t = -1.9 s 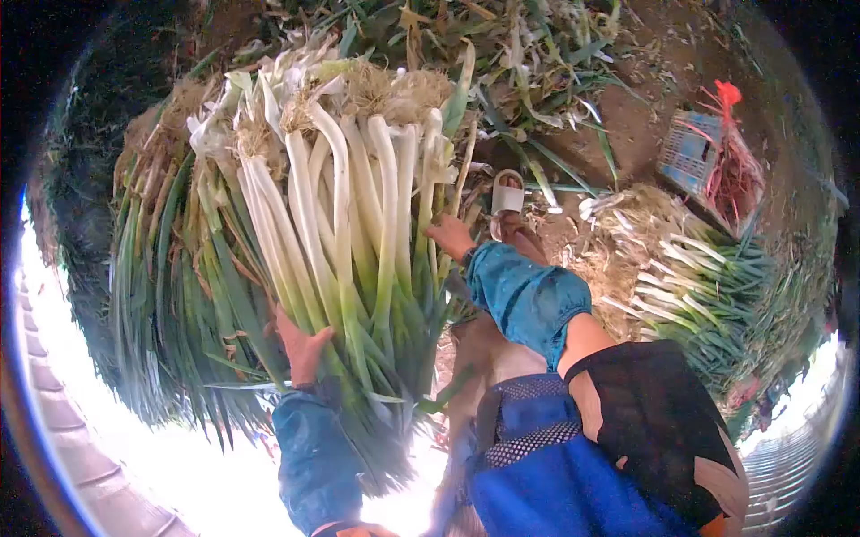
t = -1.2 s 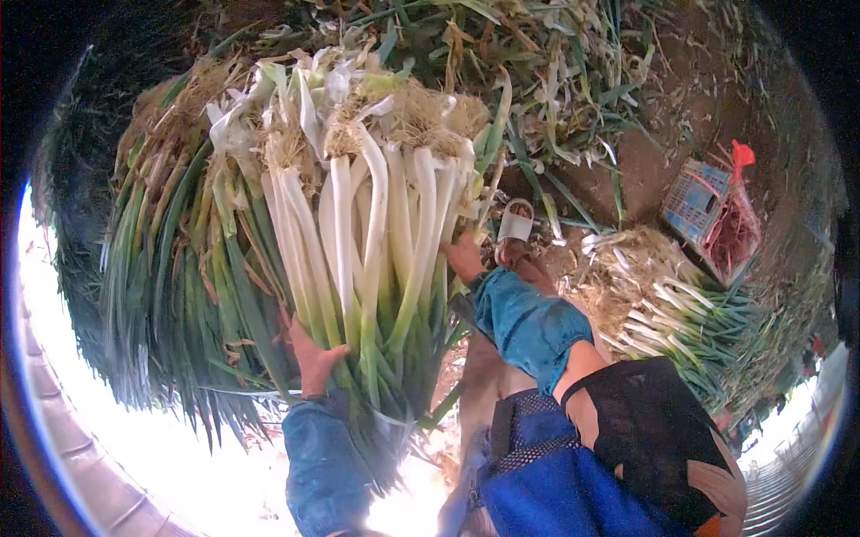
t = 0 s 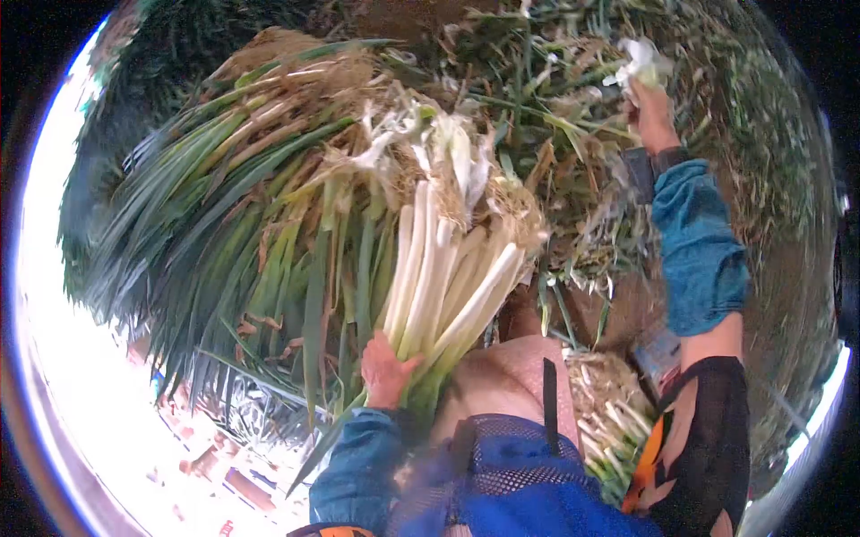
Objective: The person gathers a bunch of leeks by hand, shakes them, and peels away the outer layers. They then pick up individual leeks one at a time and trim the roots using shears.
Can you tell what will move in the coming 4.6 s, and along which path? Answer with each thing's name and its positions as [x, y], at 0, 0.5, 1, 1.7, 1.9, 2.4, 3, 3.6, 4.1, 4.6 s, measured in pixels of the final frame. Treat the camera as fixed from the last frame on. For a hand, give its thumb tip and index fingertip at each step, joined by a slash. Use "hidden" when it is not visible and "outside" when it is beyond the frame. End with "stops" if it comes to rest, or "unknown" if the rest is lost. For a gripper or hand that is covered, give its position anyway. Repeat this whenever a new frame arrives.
bunch of white-stalked leeks: [433, 306] [427, 312] [413, 334] [426, 322] [418, 323] [414, 363] [402, 386] [396, 395] [385, 392] [409, 378]
left hand: [421, 359]/[383, 336] [432, 365]/[389, 343] [429, 369]/[387, 343] [430, 365]/[390, 340] [432, 367]/[392, 344] [437, 379]/[415, 361] [427, 382]/[408, 359] [426, 399]/[402, 374] [396, 387]/[379, 376] [410, 378]/[398, 377]
right hand: [629, 79]/[621, 90] [303, 193]/[295, 140] [386, 267]/[357, 244] outside [409, 169]/[366, 136] [419, 298]/[420, 290] [389, 172]/[351, 149] [394, 342]/[354, 314] [361, 164]/[345, 141] [408, 69]/[409, 57]

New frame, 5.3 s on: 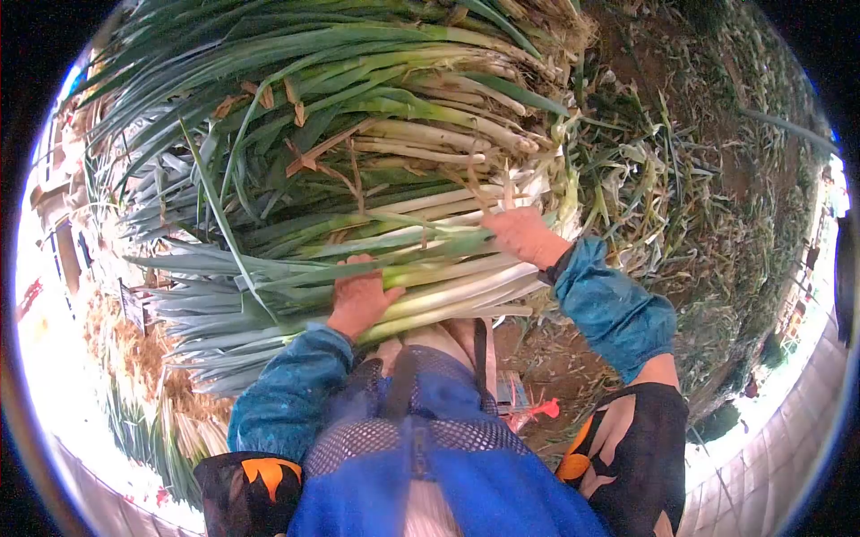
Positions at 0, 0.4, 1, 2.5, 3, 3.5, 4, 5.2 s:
bunch of white-stalked leeks: [390, 285] [406, 285] [396, 276] [341, 278] [383, 272] [397, 272] [392, 279] [396, 289]
left hand: [398, 291]/[375, 267] [402, 291]/[378, 275] [400, 293]/[377, 278] [284, 247]/[277, 224] [362, 213]/[364, 206] [391, 246]/[376, 229] [402, 271]/[388, 251] [402, 269]/[392, 249]
right hand: [497, 233]/[489, 222] [750, 224]/[763, 211] [678, 225]/[683, 214] [324, 305]/[345, 300] [606, 177]/[619, 161] [455, 233]/[459, 217] [450, 203]/[451, 194] [576, 215]/[576, 207]

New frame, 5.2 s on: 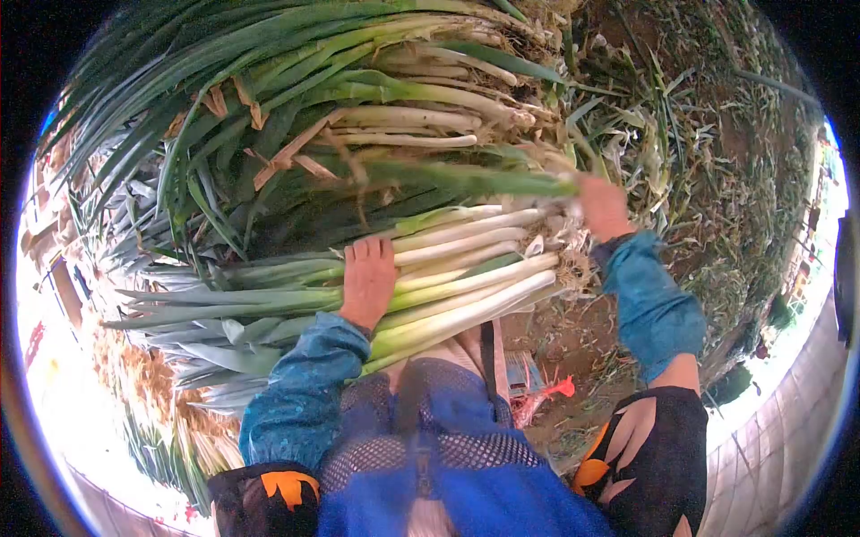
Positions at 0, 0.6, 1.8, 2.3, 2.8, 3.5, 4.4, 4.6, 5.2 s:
bunch of white-stalked leeks: [392, 293] [387, 302] [395, 297] [394, 300] [385, 304] [392, 308] [418, 303] [415, 301] [410, 303]
left hand: [396, 270]/[383, 250] [389, 271]/[387, 262] [398, 253]/[385, 244] [405, 272]/[390, 282] [399, 276]/[384, 283] [408, 279]/[388, 281] [438, 289]/[411, 283] stops
right hand: [584, 193]/[583, 183] [439, 228]/[435, 187] [474, 261]/[477, 252] [471, 214]/[470, 204] [697, 175]/[699, 171] [466, 277]/[466, 266] [526, 250]/[533, 243] [660, 248]/[666, 250] [631, 241]/[635, 238]

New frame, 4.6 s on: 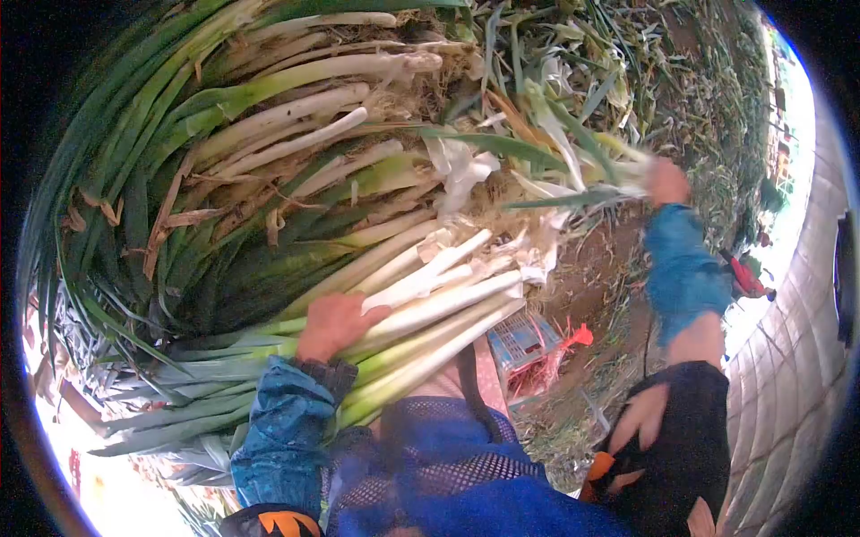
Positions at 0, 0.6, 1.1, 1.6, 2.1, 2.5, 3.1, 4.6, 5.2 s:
bunch of white-stalked leeks: [370, 329] [364, 334] [364, 337] [353, 340] [355, 343] [362, 342] [376, 346] [373, 354] [386, 351]
left hand: [387, 312]/[358, 308] [389, 313]/[359, 313] [389, 315]/[361, 313] [391, 319]/[360, 317] [392, 325]/[364, 320] [376, 298]/[356, 292] [394, 296]/[372, 303] [401, 314]/[378, 318] [406, 294]/[402, 307]
right hand: [648, 169]/[655, 170] [611, 169]/[614, 164] [462, 225]/[469, 222] [440, 243]/[433, 224] [436, 257]/[432, 231] [441, 281]/[463, 264] [487, 219]/[509, 205] [439, 279]/[450, 266] [457, 293]/[456, 283]

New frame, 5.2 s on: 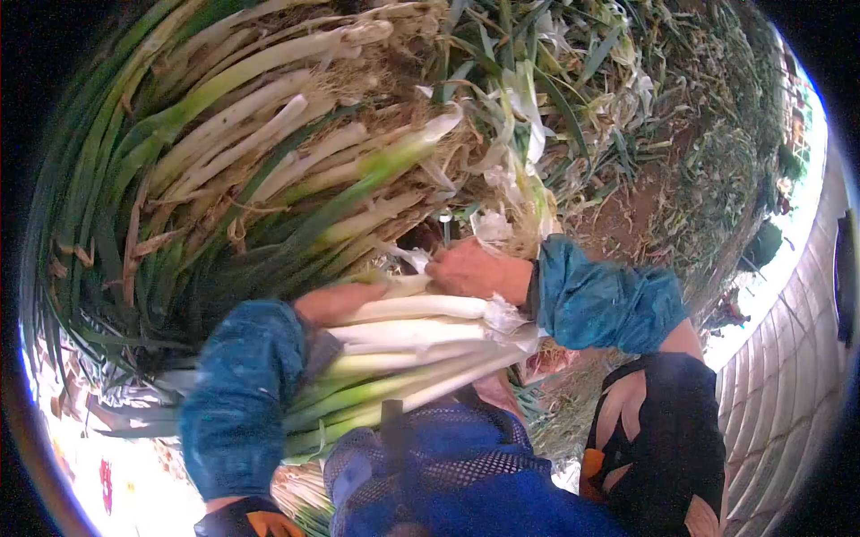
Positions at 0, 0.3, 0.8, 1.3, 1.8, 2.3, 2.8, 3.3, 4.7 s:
bunch of white-stalked leeks: [370, 352] [379, 346] [380, 339] [389, 329] [380, 343] [374, 345] [374, 348] [382, 345] [386, 336]
left hand: [385, 291]/[387, 302] [386, 290]/[382, 290] [386, 282]/[386, 288] [399, 266]/[390, 283] [397, 292]/[390, 299] [396, 298]/[383, 290] [394, 291]/[378, 304] [395, 294]/[379, 307] [386, 270]/[381, 289]
right hand: [442, 285]/[442, 274] [578, 136]/[583, 130] [495, 221]/[483, 210] [587, 156]/[591, 154] [514, 178]/[508, 169] [455, 247]/[448, 244] [522, 187]/[525, 182] [457, 236]/[454, 231] [603, 121]/[610, 119]

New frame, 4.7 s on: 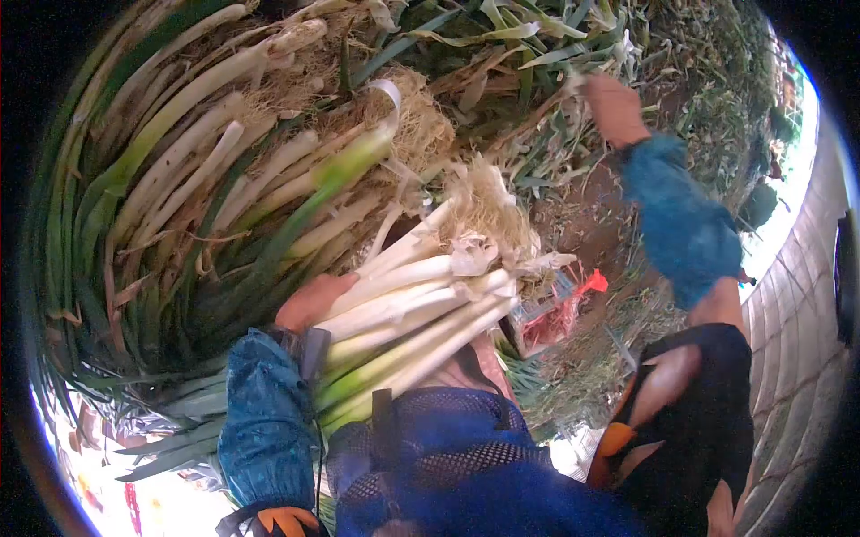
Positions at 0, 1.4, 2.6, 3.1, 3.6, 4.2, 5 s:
bunch of white-stalked leeks: [365, 342] [361, 347] [366, 339] [362, 343] [363, 346] [369, 338] [351, 360]
right hand: [581, 94]/[589, 91] [430, 233]/[427, 205] [592, 182]/[595, 176] [534, 247]/[536, 234] [473, 208]/[485, 202] [627, 180]/[632, 174] [539, 136]/[532, 141]

